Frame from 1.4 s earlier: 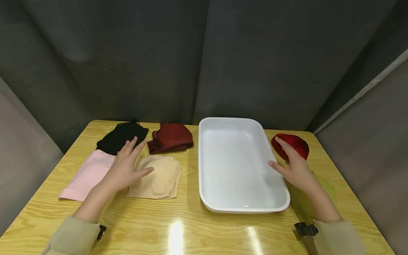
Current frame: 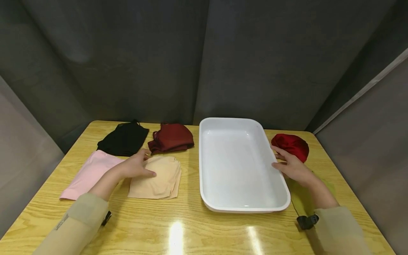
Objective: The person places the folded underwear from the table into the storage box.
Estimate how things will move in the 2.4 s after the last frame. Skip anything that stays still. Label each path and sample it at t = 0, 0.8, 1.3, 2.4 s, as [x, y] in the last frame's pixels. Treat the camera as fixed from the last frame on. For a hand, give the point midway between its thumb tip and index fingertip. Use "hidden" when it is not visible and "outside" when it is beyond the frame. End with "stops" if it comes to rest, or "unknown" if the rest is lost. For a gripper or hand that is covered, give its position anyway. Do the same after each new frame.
folded beige bra: [157, 178] [157, 179] [156, 178] [152, 170]
left hand: [161, 161] [164, 165] [164, 163] [164, 154]

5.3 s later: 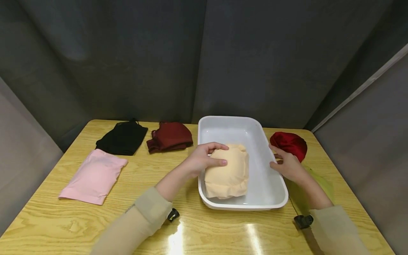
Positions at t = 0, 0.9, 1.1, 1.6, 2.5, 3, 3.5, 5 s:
folded beige bra: [227, 171] [234, 180] [235, 182] stops
left hand: [233, 155] [240, 167] [240, 169] [237, 170] [235, 162] [231, 155] [223, 157] [157, 149]

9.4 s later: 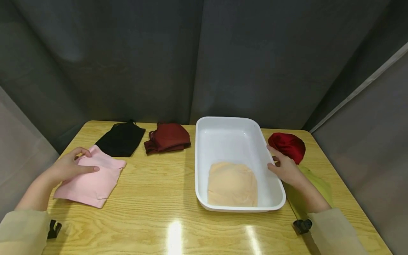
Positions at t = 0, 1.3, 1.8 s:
folded pink bra: [91, 176] [97, 169] [102, 164]
left hand: [104, 162] [109, 151] [113, 146]

